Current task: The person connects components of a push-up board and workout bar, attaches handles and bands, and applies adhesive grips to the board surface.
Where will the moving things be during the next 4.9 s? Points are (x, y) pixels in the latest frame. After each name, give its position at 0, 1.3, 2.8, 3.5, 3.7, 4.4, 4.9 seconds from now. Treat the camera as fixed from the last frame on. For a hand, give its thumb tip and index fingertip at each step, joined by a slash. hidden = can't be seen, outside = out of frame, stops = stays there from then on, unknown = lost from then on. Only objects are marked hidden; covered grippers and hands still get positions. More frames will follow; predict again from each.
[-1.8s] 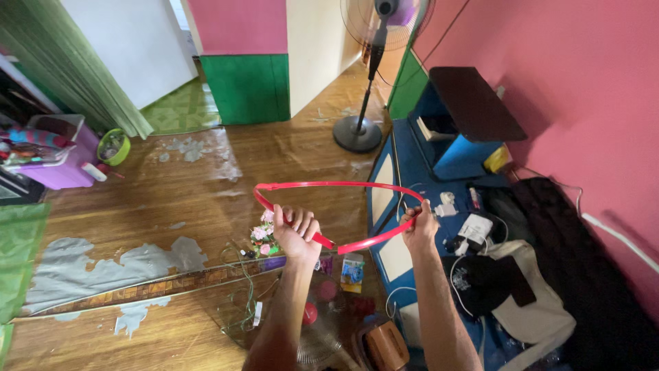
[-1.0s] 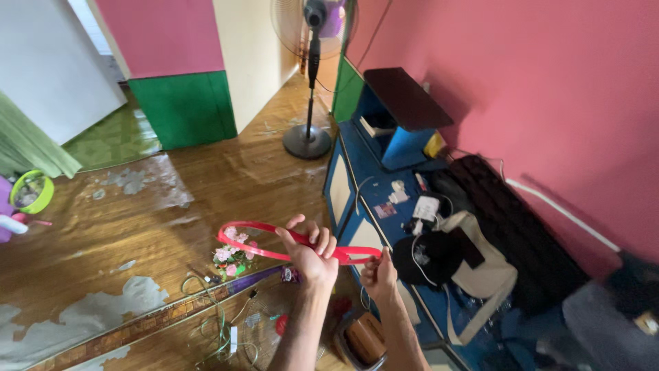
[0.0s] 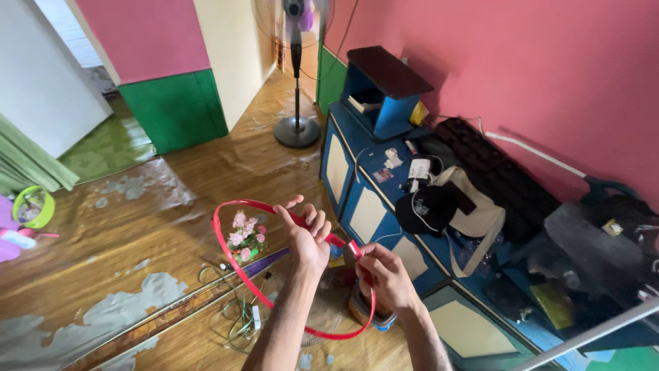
red plastic ring: (295, 268) (170, 228) (161, 204) (159, 217) (160, 223) (186, 241) (200, 277)
left hand: (276, 206)/(299, 198) (109, 175)/(145, 179) (92, 171)/(129, 186) (91, 174)/(127, 190) (108, 177)/(141, 194) (159, 186)/(180, 199) (202, 232)/(221, 242)
right hand: (363, 255)/(356, 255) (188, 268)/(189, 251) (185, 268)/(194, 249) (180, 268)/(183, 256) (182, 263)/(183, 265) (191, 261)/(191, 269) (214, 259)/(211, 265)

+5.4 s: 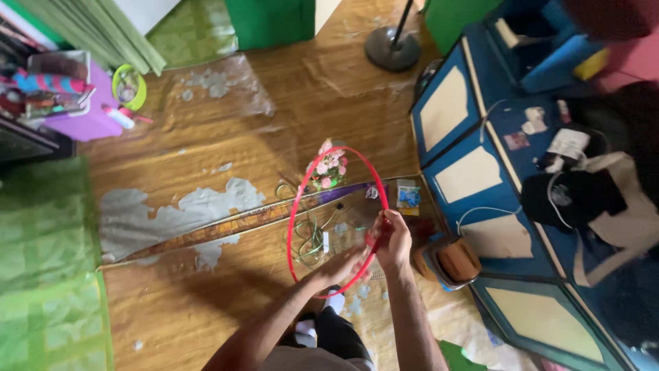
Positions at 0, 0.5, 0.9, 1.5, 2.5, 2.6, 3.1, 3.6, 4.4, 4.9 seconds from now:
red plastic ring: (338, 222) (322, 214) (310, 215) (316, 232) (311, 251) stops
wire fan grille with red hub: (362, 242) (362, 242) (362, 242) (362, 242) (362, 242) (362, 242) (362, 242) (356, 258) (324, 251) (314, 245)
left hand: (363, 245)/(370, 261) (342, 250)/(338, 259) (323, 248)/(319, 254) (326, 268)/(321, 270) (336, 261)/(339, 253) (342, 260)/(344, 252) (372, 267)/(380, 254) (360, 261)/(364, 249) (334, 252)/(332, 244) (324, 244)/(324, 239)
right hand: (390, 213)/(385, 215) (376, 216)/(373, 217) (355, 232)/(352, 232) (351, 255)/(349, 255) (355, 249)/(360, 241) (361, 250)/(367, 244) (395, 269)/(409, 275) (376, 267)/(389, 270) (344, 266)/(349, 266) (348, 248)/(351, 251)

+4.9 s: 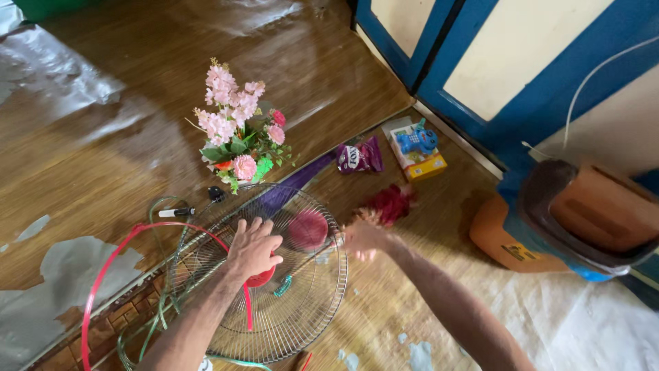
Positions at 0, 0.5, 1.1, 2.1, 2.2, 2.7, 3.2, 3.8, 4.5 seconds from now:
wire fan grille with red hub: (256, 271) (256, 271) (273, 262) stops
purple snack bag: (358, 157) (354, 158) (319, 151) (381, 176) (393, 180) (484, 210) (613, 231) (612, 230) (477, 227)
orange swing-lid trash bin: (566, 222) (566, 222) (566, 222) (566, 222) (566, 222) (566, 222) (566, 222) (548, 231) (488, 221)
left hand: (280, 260)/(273, 247) (290, 247)/(278, 244) (320, 212)/(287, 175) (397, 232)/(395, 240) (414, 230)/(406, 241) (524, 275)/(521, 269) (568, 226)/(549, 226) (558, 240)/(539, 234) (471, 240)/(463, 245)
right hand: (340, 246)/(349, 251) (351, 177)/(350, 169) (342, 161)/(334, 146) (407, 231)/(419, 196) (429, 232)/(436, 201) (553, 242)/(559, 220) outside outside (563, 255)/(563, 231)

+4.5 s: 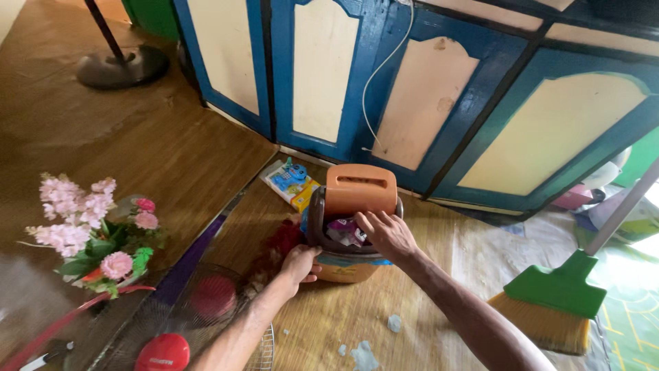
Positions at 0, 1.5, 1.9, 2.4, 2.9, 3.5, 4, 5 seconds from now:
orange swing-lid trash bin: (352, 223) (235, 186) (87, 202) outside outside outside outside outside
left hand: (319, 247)/(318, 254) (157, 226)/(175, 218) outside outside outside outside outside (186, 276)/(179, 278)
right hand: (369, 230)/(358, 213) (251, 209)/(271, 199) (100, 230)/(130, 198) outside outside outside outside (210, 215)/(211, 201)

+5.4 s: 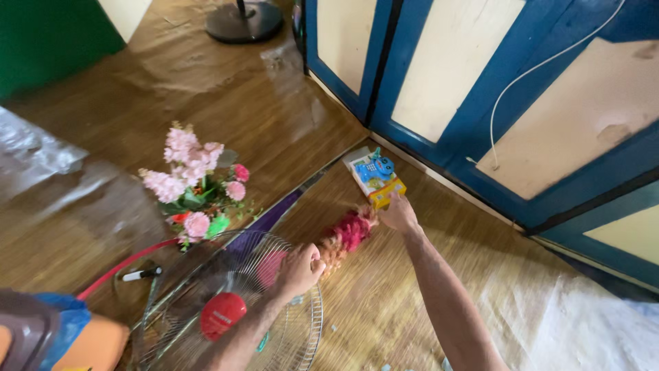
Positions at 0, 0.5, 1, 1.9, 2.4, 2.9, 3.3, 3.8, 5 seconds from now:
pink and tan feather duster: (344, 237) (342, 237) (335, 244) (326, 230) (185, 292) (105, 370) outside outside hidden
blue toy phone in yellow packaging: (375, 176) (372, 177) (373, 178) (375, 163) (273, 168) (197, 252) (201, 282) (197, 301) hidden
left hand: (322, 263)/(315, 259) (341, 259)/(333, 225) (331, 257)/(326, 250) (332, 237)/(315, 228) (195, 289)/(188, 269) (122, 370)/(124, 366) outside (116, 336)/(104, 337) outside
right hand: (378, 211)/(388, 193) (376, 201)/(402, 181) (372, 204)/(399, 176) (375, 194)/(400, 167) (276, 222)/(286, 183) (197, 309)/(196, 256) (206, 339)/(201, 287) (182, 332)/(184, 289) unknown

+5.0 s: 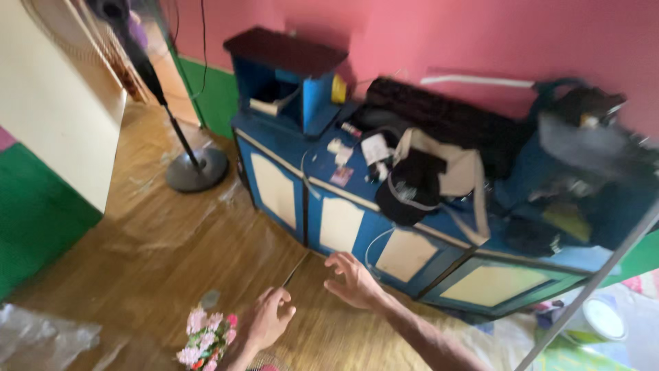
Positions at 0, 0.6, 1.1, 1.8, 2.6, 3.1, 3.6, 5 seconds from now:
black smartphone: (428, 162) (428, 162) (428, 162) (428, 162) (426, 162) (425, 168) (437, 143) (286, 118)
left hand: (292, 309)/(285, 300) (376, 227)/(368, 221) (412, 175)/(405, 168) (420, 158)/(415, 156) (419, 162)/(411, 160) (418, 163)/(411, 160) (426, 142)/(421, 135) (278, 109)/(277, 116)
right hand: (327, 285)/(329, 263) (432, 220)/(433, 205) (458, 187)/(459, 174) (455, 171)/(454, 165) (434, 169)/(436, 151) (432, 170)/(440, 154) (447, 142)/(450, 138) (286, 108)/(287, 115)

